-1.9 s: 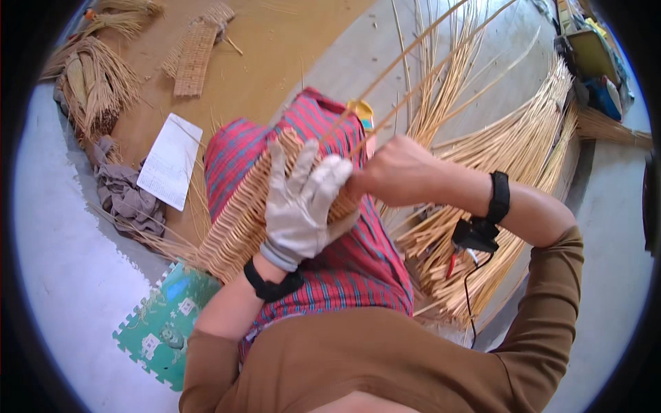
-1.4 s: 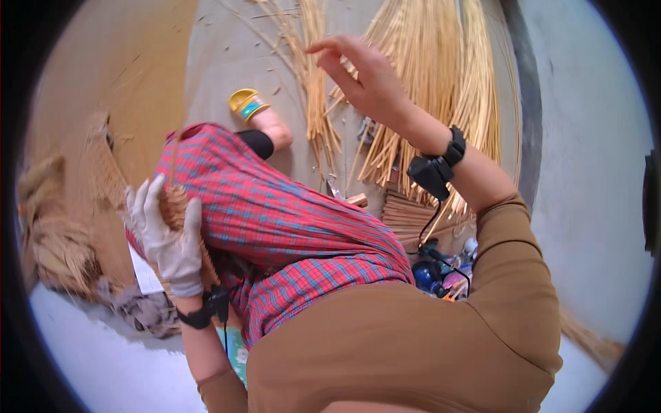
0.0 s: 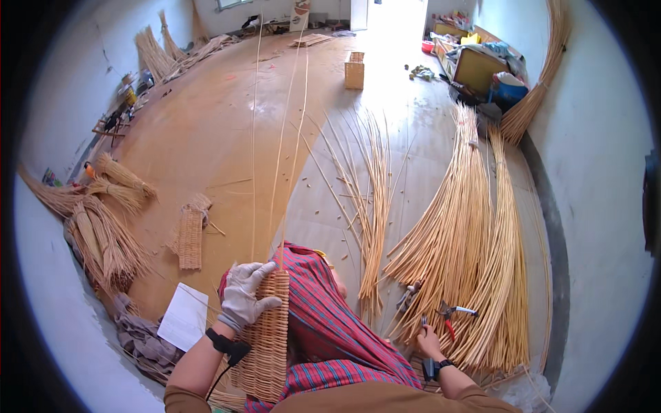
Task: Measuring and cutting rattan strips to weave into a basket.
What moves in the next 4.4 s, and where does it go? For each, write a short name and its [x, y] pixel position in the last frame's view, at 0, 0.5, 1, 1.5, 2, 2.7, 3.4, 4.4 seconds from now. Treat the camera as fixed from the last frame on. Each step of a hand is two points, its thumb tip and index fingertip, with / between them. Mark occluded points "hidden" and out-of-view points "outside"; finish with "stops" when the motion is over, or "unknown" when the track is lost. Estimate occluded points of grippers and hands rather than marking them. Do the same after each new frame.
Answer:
rectangular woven rattan panel: [265, 336] [259, 337] [258, 332] [257, 330] [257, 329] [256, 319] [262, 322] [274, 322]
wooden-handled knife: [424, 323] [358, 304] [343, 314] [344, 316] [345, 318] [345, 312] [331, 315] [344, 323]
left hand: [283, 302]/[270, 264] [281, 312]/[265, 268] [281, 317]/[274, 269] [281, 317]/[275, 270] [280, 318]/[277, 273] [282, 318]/[283, 275] [284, 319]/[281, 275] [288, 328]/[284, 288]
right hand: [419, 334]/[425, 327] [360, 319]/[355, 302] [343, 326]/[324, 308] [342, 326]/[324, 310] [341, 326]/[320, 308] [332, 307]/[308, 295] [327, 313]/[303, 299] [395, 279]/[394, 273]

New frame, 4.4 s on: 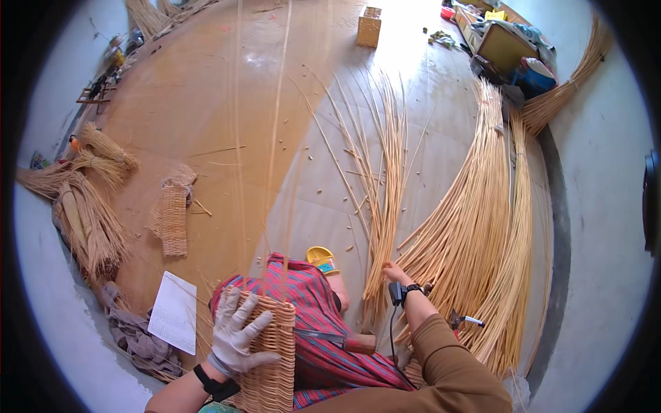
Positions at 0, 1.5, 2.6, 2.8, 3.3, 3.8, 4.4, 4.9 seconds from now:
rectangular woven rattan panel: [264, 356] [258, 365] [254, 371] [258, 368] [257, 366] [255, 363] [253, 359] [252, 355]
wooden-handled knife: [339, 340] [323, 345] [358, 359] [340, 367] [334, 366] [323, 360] [325, 345] [327, 352]
long rattan strip: hidden [419, 352] [392, 333] [403, 344] [388, 339] [392, 321] [396, 302] [414, 311]
left hand: [281, 359]/[271, 316] [277, 364]/[264, 326] [274, 365]/[256, 323] [282, 374]/[261, 322] [279, 372]/[265, 326] unknown
right hand: [380, 269]/[379, 262] [330, 340]/[311, 332] [370, 372]/[356, 354] [360, 384]/[334, 362] [352, 380]/[327, 366] [338, 374]/[311, 361] [338, 319]/[307, 325] [352, 281]/[359, 273]

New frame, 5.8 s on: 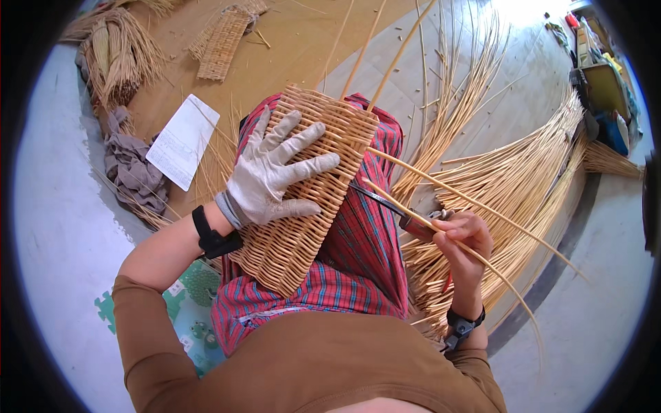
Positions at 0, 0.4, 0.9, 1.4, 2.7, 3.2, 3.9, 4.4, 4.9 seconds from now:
rectangular woven rattan panel: [305, 189] [307, 186] [309, 179] [305, 188] [313, 181] [310, 182] [312, 177] [312, 172] [308, 150]
wooden-handled knife: [398, 213] [399, 214] [388, 207] [408, 228] [383, 248] [385, 249] [384, 241] [375, 231] [387, 206]
long rattan strip: [485, 208] [501, 213] [477, 210] [491, 227] [476, 213] [473, 213] [475, 207] [479, 211] [492, 176]
long rattan strip: [470, 251] [470, 235] [463, 226] [469, 242] [464, 239] [456, 236] [460, 233] [466, 238] [484, 201]
left hand: [318, 212]/[331, 161] [318, 213]/[333, 163] [319, 208]/[335, 161] [318, 214]/[336, 165] [318, 236]/[339, 159] [318, 235]/[335, 157] [314, 236]/[340, 157] [315, 233]/[336, 153] [311, 205]/[320, 129]
right hand: [435, 236]/[451, 238] [422, 212]/[412, 203] [394, 208]/[372, 191] [417, 251]/[423, 233] [397, 270]/[378, 242] [398, 276]/[381, 247] [403, 258]/[380, 235] [382, 252]/[360, 226] [421, 195]/[377, 185]

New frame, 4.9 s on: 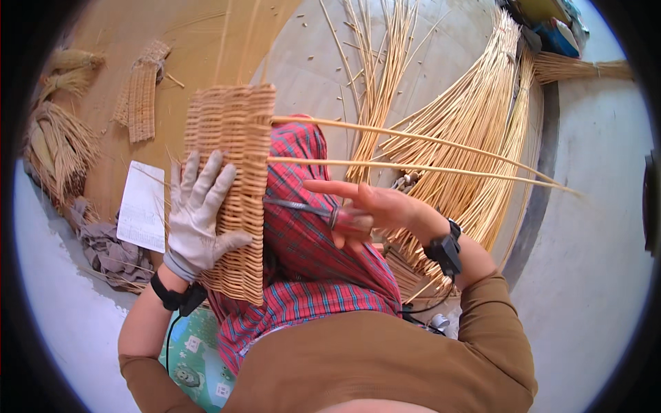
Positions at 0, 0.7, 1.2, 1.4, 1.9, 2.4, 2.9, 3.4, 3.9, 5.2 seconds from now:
rectangular woven rattan panel: [229, 191] [218, 183] [224, 187] [227, 192] [236, 196] [236, 193] [235, 188] [236, 195] [241, 199] [237, 188]
wooden-handled knife: [324, 214] [318, 220] [323, 209] [329, 204] [324, 207] [332, 207] [324, 202] [365, 164] [339, 248] [321, 238]
long rattan strip: [429, 138] [424, 143] [445, 130] [434, 123] [437, 133] [435, 133] [434, 129] [428, 133] [441, 142] [434, 135]
long rattan strip: [429, 168] [430, 176] [442, 158] [430, 152] [423, 161] [421, 160] [427, 160] [409, 158] [429, 168] [419, 170]
long rattan strip: hidden hidden hidden [427, 187] [446, 211] [430, 209] [418, 193] [416, 207] [433, 215] [399, 207]
left hand: [254, 239]/[230, 166] [255, 246]/[223, 179] [259, 237]/[228, 176] [260, 231]/[229, 172] [262, 233]/[233, 173] [264, 234]/[236, 170] [265, 235]/[238, 170] [266, 233]/[236, 168] [275, 246]/[241, 163] [272, 245]/[243, 166]
right hand: [351, 192]/[309, 194] [342, 155]/[345, 148] [388, 200]/[375, 198] [453, 171]/[447, 163] [455, 205]/[458, 202] [408, 194]/[395, 190] [330, 196]/[309, 192] [370, 170]/[370, 155] [361, 270]/[331, 248] [334, 256]/[305, 234]

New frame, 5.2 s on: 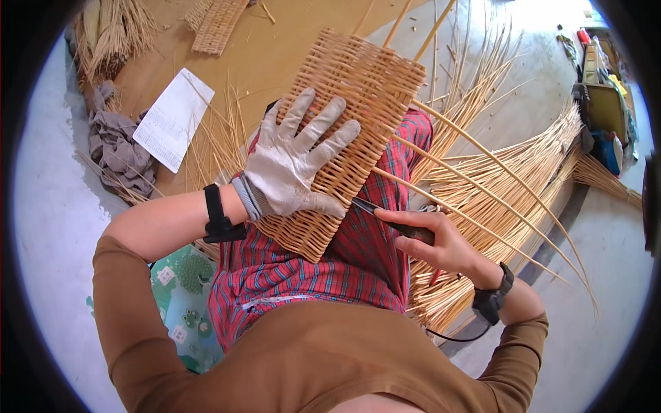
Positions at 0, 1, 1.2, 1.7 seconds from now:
rectangular woven rattan panel: [336, 142] [325, 111] [321, 106] [314, 100]
wooden-handled knife: [395, 222] [377, 212] [365, 216] [347, 222]
long rattan strip: [522, 184] [513, 153] [500, 145] [494, 151]
long rattan strip: [501, 202] [497, 180] [484, 175] [470, 190]
long rattan strip: [475, 223] [473, 203] [473, 209] [457, 224]
left hand: [339, 211]/[356, 126] [315, 210]/[324, 130] [314, 210]/[318, 130] [306, 211]/[312, 128]
right hand: [398, 243]/[380, 213] [400, 185]/[410, 179] [404, 165]/[425, 164] [375, 154]/[400, 151]

